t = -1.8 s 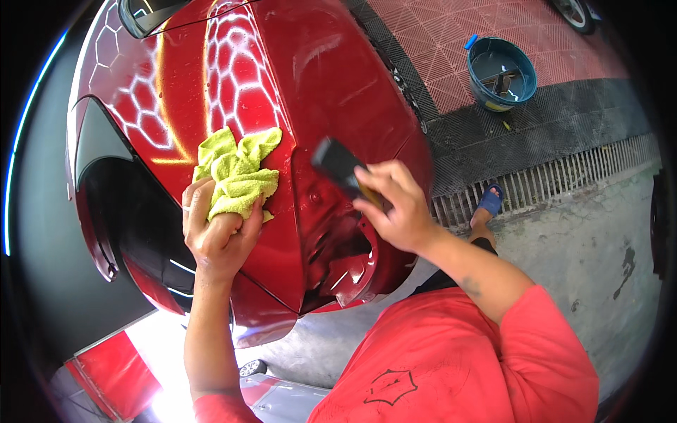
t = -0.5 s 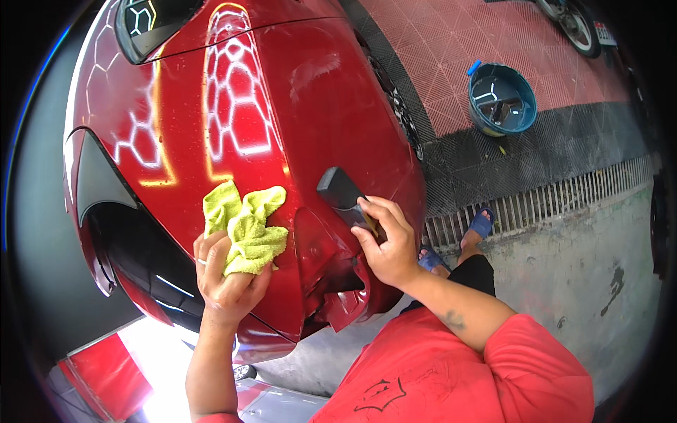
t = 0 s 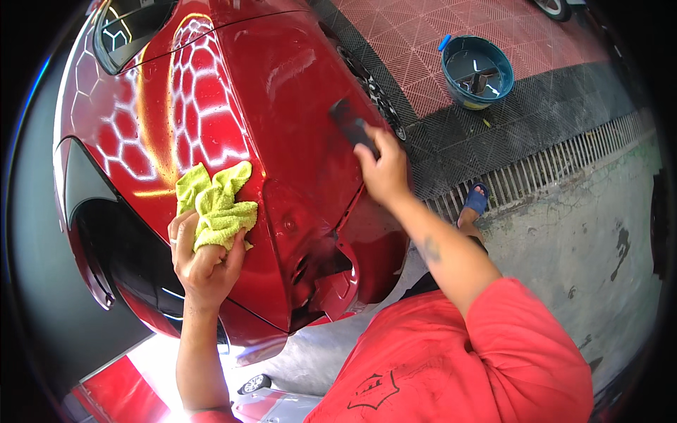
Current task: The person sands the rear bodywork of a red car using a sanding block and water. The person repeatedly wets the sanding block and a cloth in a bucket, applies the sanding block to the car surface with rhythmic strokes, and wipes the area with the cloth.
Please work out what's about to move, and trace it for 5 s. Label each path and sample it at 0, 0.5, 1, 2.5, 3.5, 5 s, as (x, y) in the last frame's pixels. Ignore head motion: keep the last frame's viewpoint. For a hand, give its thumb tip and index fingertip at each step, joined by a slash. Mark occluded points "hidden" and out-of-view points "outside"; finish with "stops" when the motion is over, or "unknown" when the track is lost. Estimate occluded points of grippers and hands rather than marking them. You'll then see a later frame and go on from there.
black and yellow sanding block: (353, 127) (359, 139) (356, 144) (326, 183) (281, 112) (366, 134)
right hand: (358, 147)/(363, 128) (362, 159)/(369, 140) (364, 164)/(371, 145) (334, 208)/(339, 183) (300, 139)/(298, 115) (365, 154)/(371, 142)

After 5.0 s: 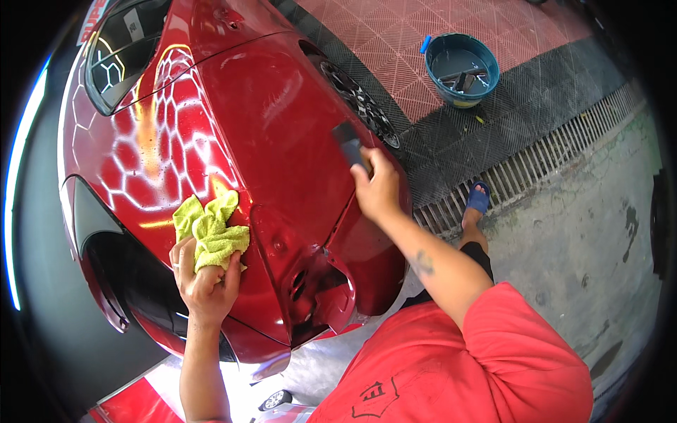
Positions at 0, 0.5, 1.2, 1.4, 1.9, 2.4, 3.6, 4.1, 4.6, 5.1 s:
black and yellow sanding block: (352, 147) (347, 147) (353, 152) (289, 74) (307, 67) (307, 87) (275, 101) (241, 197) (240, 197) (249, 161)
yellow-green cloth: (212, 229) (211, 230) (213, 256) (215, 254) (218, 239) (219, 217) (221, 222) (223, 238) stops
left hand: (233, 255)/(217, 269) (232, 256)/(217, 268) (239, 279)/(223, 260) (240, 276)/(224, 258) (241, 264)/(227, 247) (243, 245)/(225, 250) (245, 247)/(227, 253) (248, 261)/(234, 254) (250, 262)/(239, 252) (250, 261)/(233, 251)
right hand: (354, 167)/(359, 154) (354, 167)/(357, 149) (366, 166)/(355, 139) (307, 86)/(297, 67) (316, 79)/(316, 62) (315, 105)/(318, 84) (284, 120)/(284, 96) (271, 211)/(249, 186) (270, 200)/(243, 177) (277, 170)/(254, 146)

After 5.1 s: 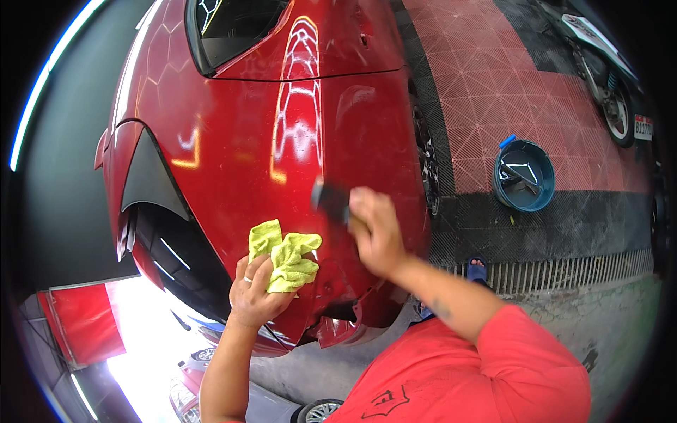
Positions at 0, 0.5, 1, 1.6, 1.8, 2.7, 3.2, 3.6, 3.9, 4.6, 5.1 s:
black and yellow sanding block: (336, 203) (361, 148) (352, 91) (391, 228) (452, 216) (546, 303) hidden hidden hidden (437, 315) (371, 366)
yellow-green cloth: (284, 257) (285, 256) (290, 255) (295, 232) (408, 241) (517, 309) (518, 300) (494, 309) (474, 315) (424, 328) (372, 366)
left hand: (297, 281)/(291, 272) (296, 280)/(292, 268) (301, 280)/(299, 270) (319, 256)/(306, 260) (434, 270)/(427, 260) unknown
right hand: (354, 220)/(350, 198) (367, 173)/(371, 149) (361, 111)/(366, 88) (389, 249)/(383, 225) (467, 231)/(420, 218) (545, 311)/(527, 287) (531, 307)/(510, 283) (513, 300)/(490, 278) (503, 293)/(480, 273) (447, 328)/(421, 307) (378, 383)/(367, 353)

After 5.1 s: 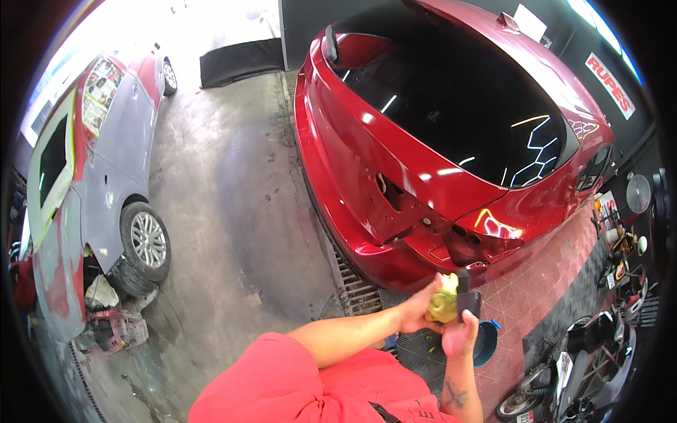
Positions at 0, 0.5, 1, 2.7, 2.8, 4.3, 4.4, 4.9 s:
black and yellow sanding block: (468, 298) (465, 308) (448, 311) (494, 327) (496, 328) (456, 355) (466, 352) (528, 370)
yellow-green cloth: (443, 299) (415, 291) (420, 319) (474, 326) (476, 326) (458, 346) (468, 342) (534, 362)
left hand: (436, 273)/(458, 289) (426, 297)/(439, 265) (436, 330)/(438, 307) (488, 327)/(487, 322) (490, 327)/(489, 323) (456, 345)/(456, 340) (465, 347)/(466, 341) (528, 364)/(542, 354)
right hand: (467, 311)/(459, 290) (465, 322)/(478, 299) (448, 323)/(457, 290) (486, 335)/(500, 318) (489, 336)/(503, 318) (458, 347)/(458, 350) (468, 348)/(467, 349) (533, 371)/(531, 358)

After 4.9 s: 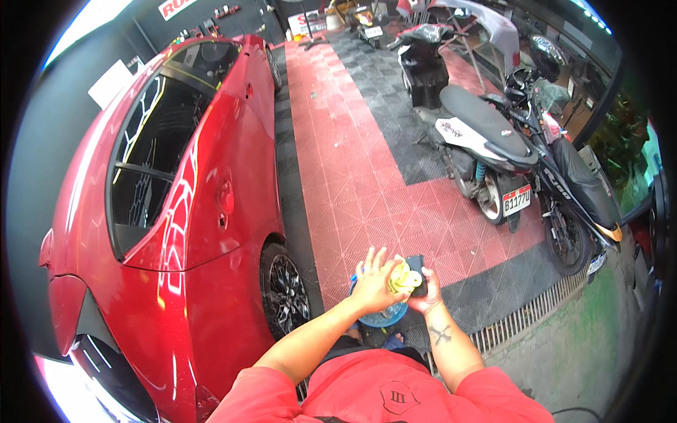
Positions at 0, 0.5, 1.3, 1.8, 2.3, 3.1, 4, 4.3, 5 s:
black and yellow sanding block: (417, 275) (369, 286) (232, 355) (191, 380) (191, 366) (189, 361) (188, 313) (182, 355) (193, 353)
yellow-green cloth: (403, 279) (356, 282) (141, 360) (121, 338) (128, 327) (127, 324) (130, 326) (128, 329) (141, 362)
left hand: (401, 294)/(396, 257) (339, 261)/(358, 259) (139, 352)/(131, 344) (127, 342)/(118, 335) (133, 333)/(126, 326) (133, 328)/(124, 322) (136, 334)/(128, 327) (137, 338)/(128, 322) (147, 369)/(143, 366)
right hand: (422, 269)/(401, 264) (371, 287)/(360, 264) (223, 361)/(228, 347) (198, 381)/(185, 369) (197, 361)/(184, 347) (193, 356)/(181, 342) (194, 317)/(185, 301) (194, 361)/(181, 349) (192, 357)/(192, 342)

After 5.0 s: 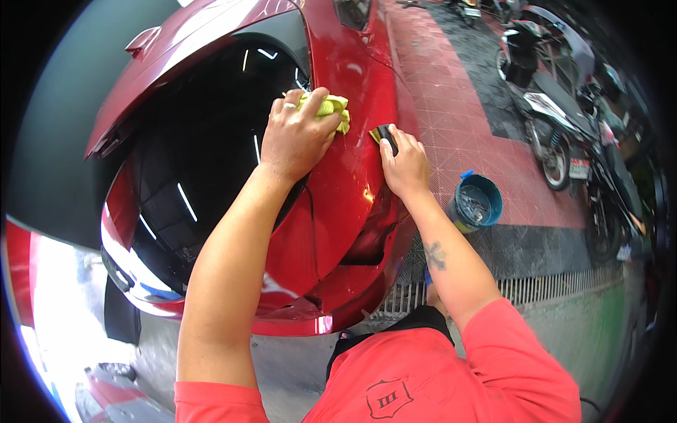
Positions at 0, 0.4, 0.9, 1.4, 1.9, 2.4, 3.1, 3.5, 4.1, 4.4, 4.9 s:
black and yellow sanding block: (384, 139) (362, 201) (358, 197) (391, 149) (384, 154) (340, 233) (336, 257) (334, 253) (336, 218) (332, 203) (339, 166)
yellow-green cloth: (329, 110) (331, 96) (322, 100) (344, 100) (338, 101) (330, 93) (340, 92) (343, 90) (338, 91) (334, 93) (331, 91)
left hand: (323, 128)/(330, 115) (333, 113)/(336, 93) (324, 115)/(327, 98) (340, 116)/(345, 94) (345, 122)/(345, 93) (337, 119)/(337, 91) (346, 117)/(347, 88) (349, 113)/(352, 85) (330, 107)/(355, 81) (325, 109)/(350, 86) (324, 108)/(343, 92)
right hand: (381, 142)/(390, 126) (353, 203)/(378, 179) (353, 193)/(372, 168) (383, 156)/(403, 142) (370, 166)/(393, 153) (334, 230)/(357, 205) (334, 250)/(357, 227) (326, 255)/(355, 233) (332, 222)/(353, 193) (327, 200)/(357, 176) (333, 181)/(359, 161)

